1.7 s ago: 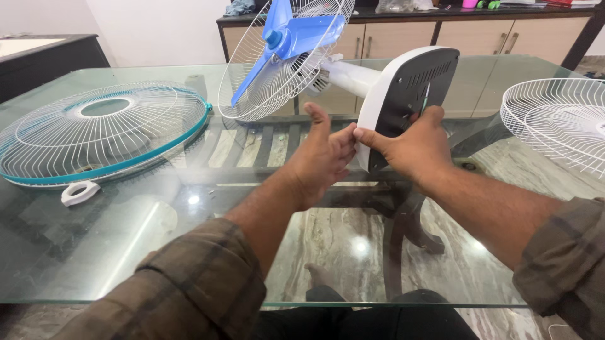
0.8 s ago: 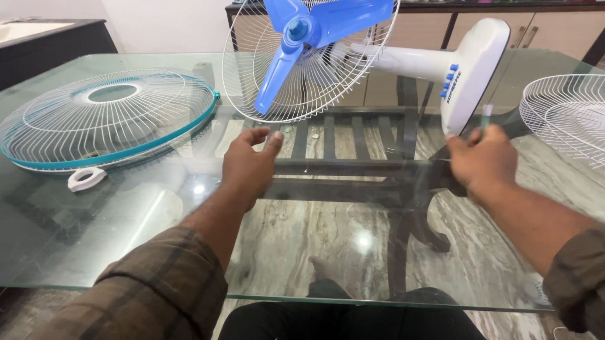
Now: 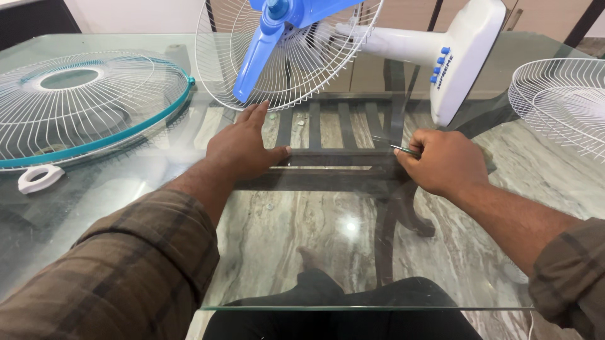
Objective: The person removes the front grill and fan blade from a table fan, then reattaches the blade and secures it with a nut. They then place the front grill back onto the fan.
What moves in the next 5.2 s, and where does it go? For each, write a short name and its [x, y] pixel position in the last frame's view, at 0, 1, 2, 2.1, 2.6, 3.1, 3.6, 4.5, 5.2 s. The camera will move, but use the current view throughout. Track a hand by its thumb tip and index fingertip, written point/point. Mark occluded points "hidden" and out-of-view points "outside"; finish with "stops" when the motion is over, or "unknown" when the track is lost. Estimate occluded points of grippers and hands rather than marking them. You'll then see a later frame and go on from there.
white table fan with rear grill: [350, 40] [348, 45] [341, 54] [339, 48] [339, 51] [343, 54] [339, 61] [337, 64] [329, 62]
blue three-wing fan blade: [279, 16] [273, 28] [278, 35] [281, 24] [248, 16] [247, 14] [246, 7] [254, 15] [251, 14]
blue blade cap nut: [277, 8] [272, 21] [278, 30] [280, 15] outside outside outside outside outside
small green screwdriver: [406, 150] [405, 148] [421, 136] [428, 133] [458, 105] [489, 77] [504, 59] [460, 116] [466, 110]
left hand: [286, 153]/[262, 99] [301, 136]/[298, 136] [221, 148]/[219, 152] [213, 122]/[215, 127] [115, 31]/[111, 39] [138, 38]/[129, 65] [134, 39]/[151, 65] [182, 52]/[156, 86] [155, 58]/[168, 66]
right hand: [398, 154]/[418, 160] [395, 152]/[415, 158] [405, 130]/[417, 145] [410, 125]/[419, 137] [463, 93]/[507, 95] [460, 80]/[481, 77] [460, 57]/[490, 53] [441, 113]/[491, 88] [457, 115]/[480, 99]

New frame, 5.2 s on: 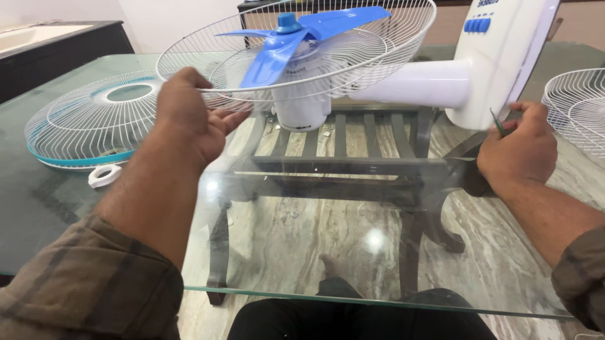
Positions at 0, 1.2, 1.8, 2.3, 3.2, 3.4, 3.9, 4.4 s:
white table fan with rear grill: [359, 77] [368, 79] [373, 79] [377, 91] [383, 84] stops
blue three-wing fan blade: [289, 37] [310, 50] [318, 52] [331, 72] [336, 79] [333, 77] [332, 81] [332, 82]
blue blade cap nut: [286, 22] [306, 34] [315, 36] [329, 65] [336, 70] stops
small green screwdriver: [498, 124] [494, 82] [477, 91] [467, 125] [393, 163] [398, 149] [429, 114] [421, 134]
left hand: [208, 76]/[216, 82] [244, 100]/[178, 110] [238, 98]/[173, 106] [249, 152]/[198, 139] [327, 133]/[318, 96] [319, 119]/[309, 82] [341, 79]/[341, 51] [348, 90]/[329, 48]
right hand: [488, 129]/[513, 113] [480, 68]/[465, 92] [460, 71]/[456, 55] [449, 127]/[467, 92] [375, 168]/[389, 143] [387, 157]/[399, 138] [422, 121]/[424, 100] [417, 136]/[419, 115]

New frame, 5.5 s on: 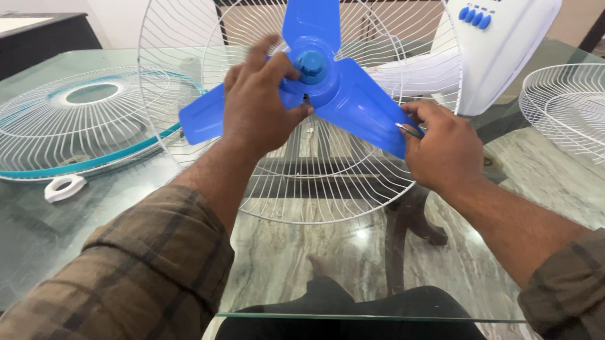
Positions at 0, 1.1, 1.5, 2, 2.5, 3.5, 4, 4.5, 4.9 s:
white table fan with rear grill: [364, 77] [364, 77] [370, 72] [367, 71] [369, 76] [371, 66] [366, 67] [374, 70] [374, 70]
blue three-wing fan blade: [310, 76] [313, 74] [318, 76] [317, 72] [314, 80] [317, 76] [316, 72] [322, 72] [325, 72]
blue blade cap nut: [310, 66] [313, 64] [316, 65] [316, 60] [313, 69] [316, 65] [316, 58] [326, 57] [330, 57]
small green screwdriver: [410, 130] [410, 109] [395, 88] [396, 80] [395, 105] [396, 91] [398, 76] [404, 81] [406, 79]
left hand: [311, 111]/[292, 77] [317, 76]/[285, 34] [322, 82]/[281, 40] [321, 78]/[284, 45] [330, 84]/[281, 64] [307, 52]/[282, 55] [328, 70]/[286, 52] [347, 62]/[320, 40] [336, 66]/[342, 29]
right hand: [404, 130]/[406, 109] [399, 118]/[415, 103] [376, 102]/[395, 65] [380, 100]/[398, 65] [375, 110]/[392, 74] [383, 112]/[398, 84] [391, 103]/[399, 73] [397, 110]/[407, 77] [399, 110]/[407, 76]

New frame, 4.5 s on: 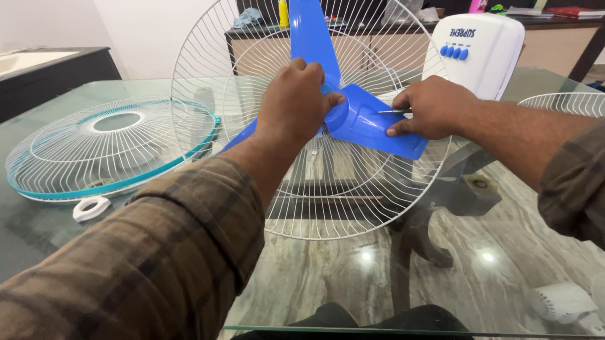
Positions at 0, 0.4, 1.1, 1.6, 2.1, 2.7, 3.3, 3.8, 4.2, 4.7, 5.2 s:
left hand: [343, 97]/[319, 78] [333, 101]/[337, 69] [327, 108]/[334, 82] [332, 102]/[332, 81] [332, 113]/[329, 85] [331, 106]/[342, 71] [328, 101]/[322, 28] [330, 108]/[317, 59] [336, 115]/[328, 76] [336, 115]/[321, 72] [333, 111]/[315, 66]

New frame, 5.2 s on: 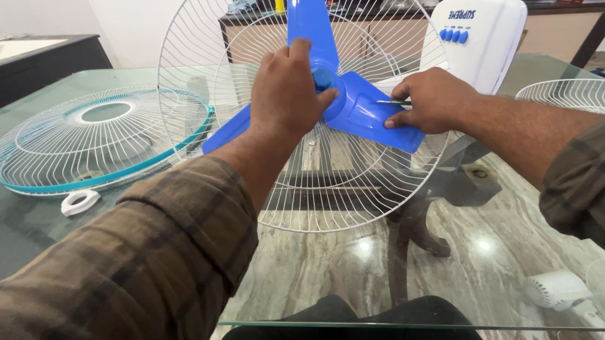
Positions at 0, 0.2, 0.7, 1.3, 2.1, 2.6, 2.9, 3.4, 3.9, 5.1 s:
left hand: [328, 97]/[308, 50] [326, 104]/[333, 26] [330, 97]/[302, 15] [319, 101]/[323, 9] [327, 93]/[337, 79] [329, 106]/[346, 63] [327, 104]/[341, 59] [329, 99]/[326, 39] [329, 100]/[310, 48] [331, 103]/[314, 57]

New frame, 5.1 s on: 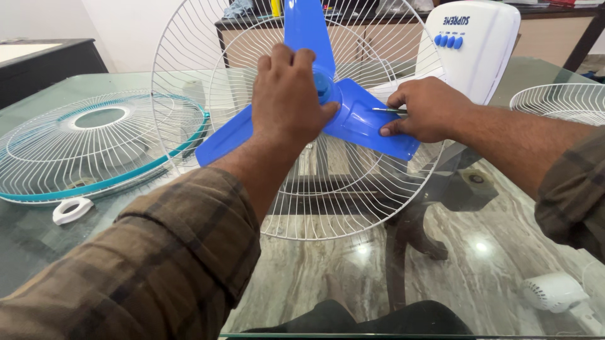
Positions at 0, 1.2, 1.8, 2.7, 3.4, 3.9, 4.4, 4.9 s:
blue blade cap nut: [320, 87] [322, 85] [324, 88] [316, 86] [316, 86] [316, 85] [317, 86] [323, 65]
left hand: [328, 108]/[311, 62] [330, 109]/[318, 60] [328, 105]/[326, 70] [296, 84]/[287, 56] [279, 89]/[287, 53] [290, 83]/[289, 51] [330, 108]/[315, 67] [325, 85]/[323, 48]

